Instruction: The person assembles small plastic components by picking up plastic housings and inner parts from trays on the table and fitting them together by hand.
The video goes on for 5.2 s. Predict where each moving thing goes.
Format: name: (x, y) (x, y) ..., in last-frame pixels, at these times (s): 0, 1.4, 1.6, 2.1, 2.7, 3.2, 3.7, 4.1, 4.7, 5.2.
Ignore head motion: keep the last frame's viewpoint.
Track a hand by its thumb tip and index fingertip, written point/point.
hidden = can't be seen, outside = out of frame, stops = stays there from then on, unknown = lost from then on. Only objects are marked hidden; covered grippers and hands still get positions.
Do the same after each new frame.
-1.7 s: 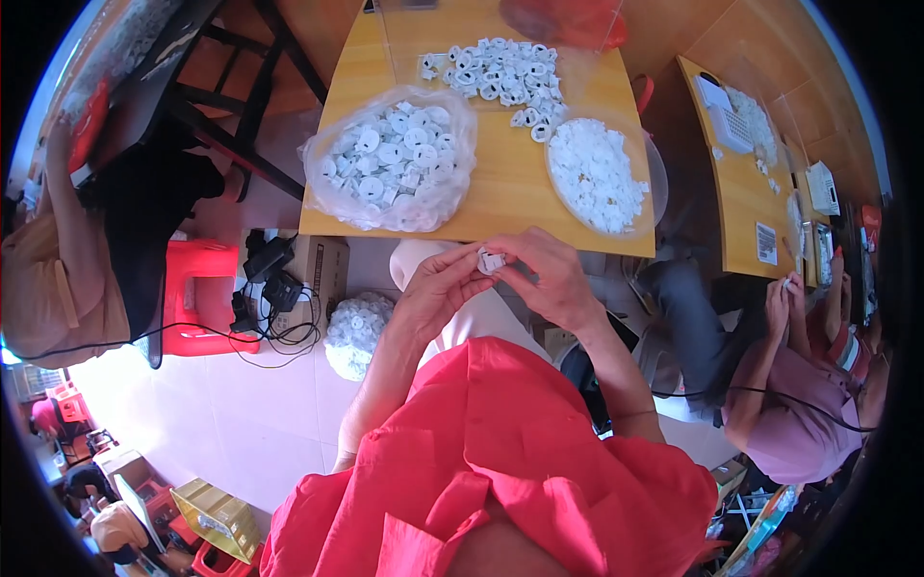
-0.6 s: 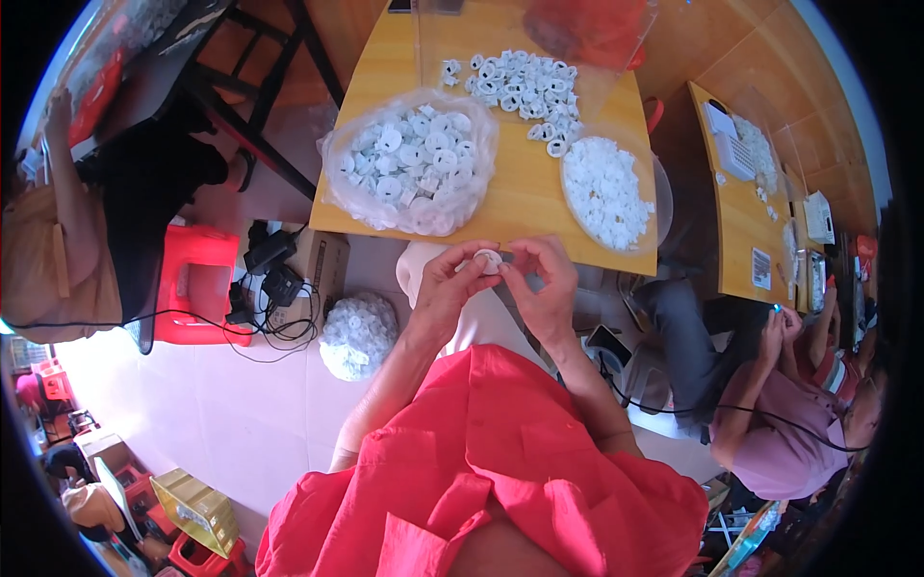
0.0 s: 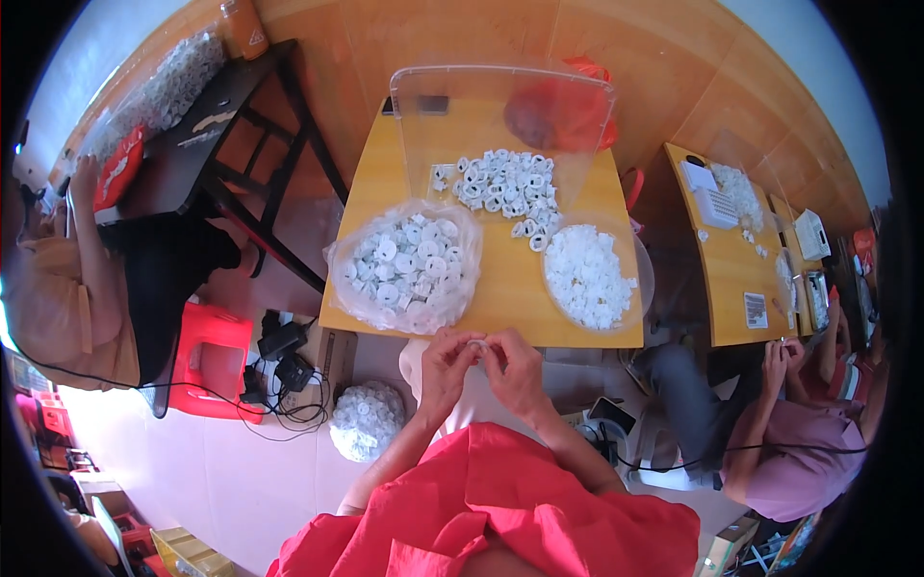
round white plastic housing: (478, 348) (494, 315) (482, 332) (484, 331) (478, 350) stops
small white plastic insert: hidden hidden hidden hidden hidden hidden hidden (579, 273) (485, 347) (483, 347)
left hand: (480, 348)/(484, 336) (464, 318)/(476, 305) (463, 325)/(479, 315) (468, 332)/(474, 320) (462, 341)/(472, 330) (463, 344)/(478, 335) (462, 345)/(476, 337) (464, 345)/(478, 337) stops
right hand: (485, 349)/(490, 344) (500, 318)/(490, 299) (489, 332)/(478, 315) (490, 342)/(491, 321) (499, 354)/(497, 323) (589, 262)/(596, 250) (591, 269)/(595, 258) (575, 282)/(577, 267) (493, 348)/(489, 336) (491, 348)/(489, 338)

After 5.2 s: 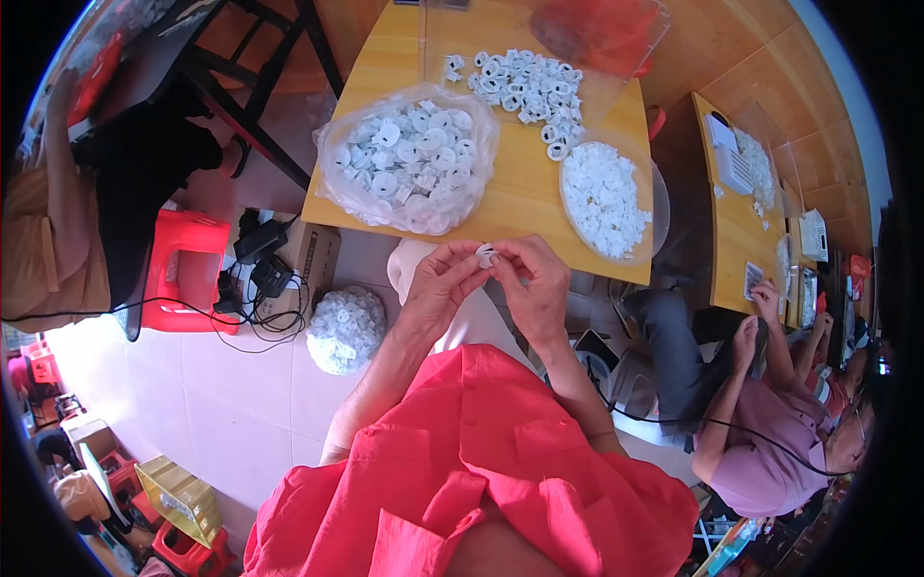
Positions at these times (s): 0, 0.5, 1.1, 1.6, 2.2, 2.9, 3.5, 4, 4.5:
round white plastic housing: hidden hidden hidden hidden hidden hidden hidden (492, 216) (458, 259)
left hand: (472, 257)/(479, 244) (474, 254)/(474, 246) (480, 256)/(482, 242) (475, 257)/(480, 245) (475, 257)/(479, 251) (471, 103)/(472, 87) (502, 136)/(504, 137) (491, 227)/(490, 213) (458, 269)/(457, 258)
right hand: (499, 258)/(498, 246) (493, 260)/(489, 249) (490, 258)/(494, 252) (486, 263)/(488, 257) (487, 260)/(490, 257) (521, 232)/(522, 227) (513, 226)/(516, 225) (507, 121)/(512, 109) (442, 92)/(447, 74)

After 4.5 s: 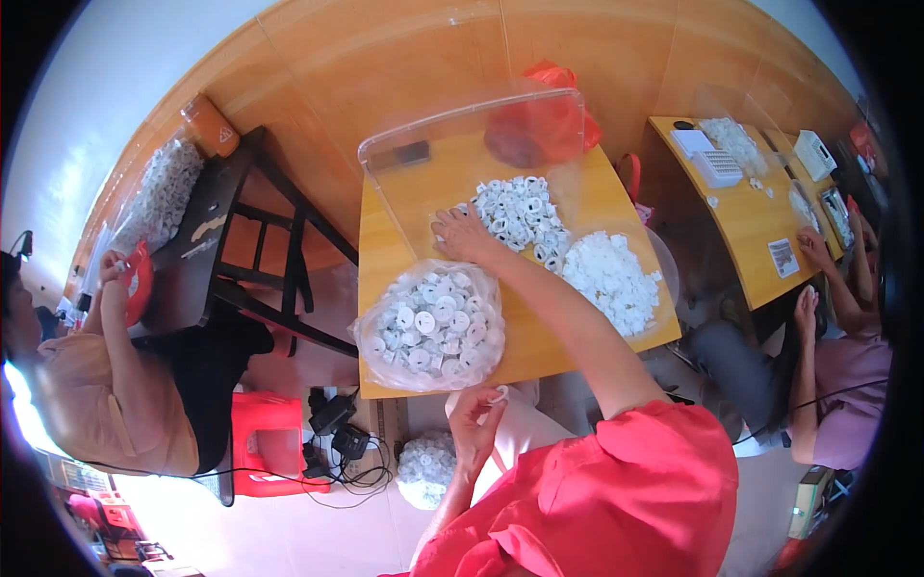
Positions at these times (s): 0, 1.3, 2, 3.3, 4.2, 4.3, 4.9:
round white plastic housing: (500, 394) (513, 402) (528, 401) (529, 404) stops
small white plastic insert: hidden hidden (616, 290) (528, 401) (527, 408) (528, 407) hidden
bunch of white plastic housings: (459, 218) (529, 296) stops
left hand: (502, 402)/(498, 393) (516, 409)/(513, 405) (532, 412)/(518, 387) (530, 413)/(521, 388) (522, 410)/(531, 387) stops
right hand: (440, 247)/(437, 229) (589, 289)/(588, 279) (617, 295)/(613, 283) (542, 403)/(536, 398) (541, 409)/(536, 404) stops

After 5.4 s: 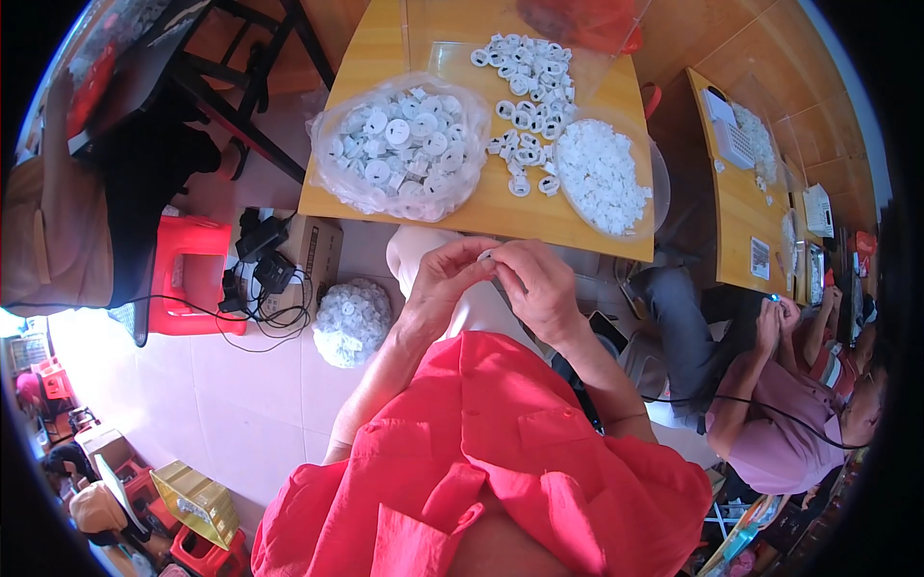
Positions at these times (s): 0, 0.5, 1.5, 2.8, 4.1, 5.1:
round white plastic housing: (488, 258) (492, 257) (484, 258) (391, 137) hidden hidden
round white plastic housing: (518, 185) (518, 185) (518, 185) (518, 185) (506, 217) (492, 240)
left hand: (487, 261)/(497, 245) (488, 257)/(495, 241) (483, 255)/(486, 245) (390, 149)/(391, 135) (495, 210)/(501, 203) (475, 234)/(489, 224)
right hand: (501, 265)/(501, 255) (503, 260)/(512, 251) (492, 260)/(495, 254) (516, 248)/(521, 239) (612, 203)/(613, 193) (597, 201)/(598, 193)

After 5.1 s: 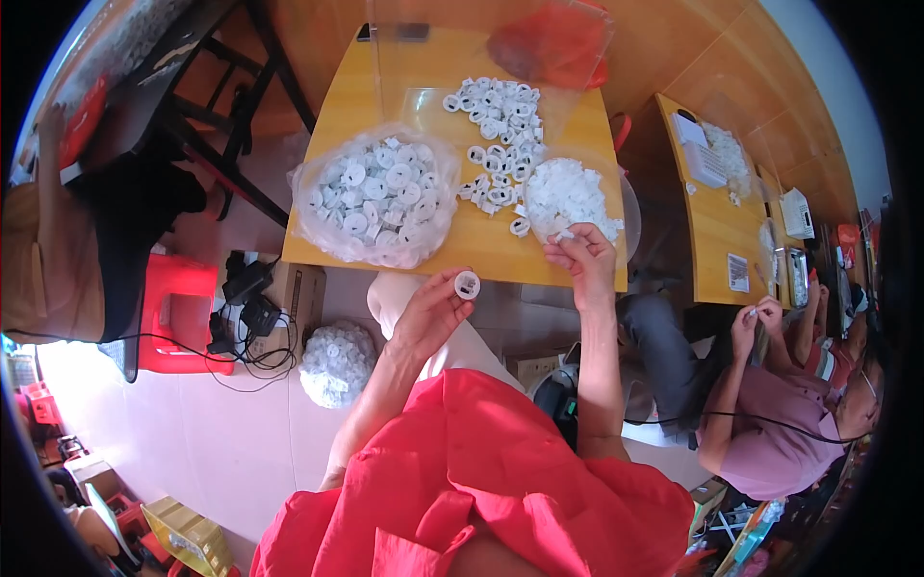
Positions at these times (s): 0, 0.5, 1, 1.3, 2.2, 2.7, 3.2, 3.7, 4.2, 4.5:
round white plastic housing: (466, 284) (469, 286) (470, 288) (473, 288) (477, 294) (475, 294) (479, 301) (481, 313) stops
small white plastic insert: (564, 235) (514, 265) (503, 277) (490, 286) (485, 291) (500, 287) (489, 299) hidden hidden hidden
left hand: (451, 278)/(464, 268) (453, 279)/(466, 269) (455, 281)/(469, 271) (457, 280)/(470, 271) (461, 285)/(475, 274) (459, 286)/(472, 275) (464, 287)/(480, 281) (473, 296)/(485, 293) stops
right hand: (568, 240)/(568, 231) (519, 271)/(519, 251) (508, 281)/(507, 267) (499, 293)/(498, 282) (493, 304)/(494, 294) (510, 287)/(507, 279) (501, 293)/(496, 286) (491, 313)/(484, 306) stops

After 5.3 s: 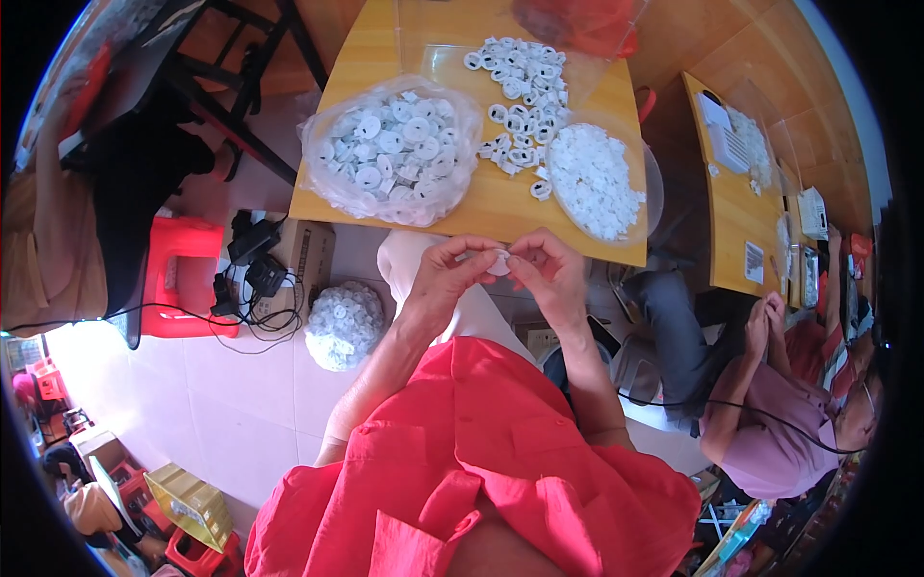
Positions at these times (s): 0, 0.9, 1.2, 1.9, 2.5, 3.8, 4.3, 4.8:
round white plastic housing: (498, 261) (480, 240) (350, 114) hidden hidden hidden hidden hidden
round white plastic housing: (540, 189) (540, 189) (540, 189) (534, 194) (478, 237) (482, 250) stops
left hand: (491, 255)/(499, 246) (473, 238)/(477, 223) (362, 123)/(355, 99) (467, 250)/(471, 234) (458, 226)/(477, 220) (463, 239)/(481, 231) stops
right hand: (510, 261)/(515, 252) (507, 252)/(509, 246) (532, 239)/(534, 225) (527, 220)/(538, 198) (489, 268)/(488, 240) (611, 207)/(610, 197) (599, 193)/(603, 178) (596, 186)/(608, 182)

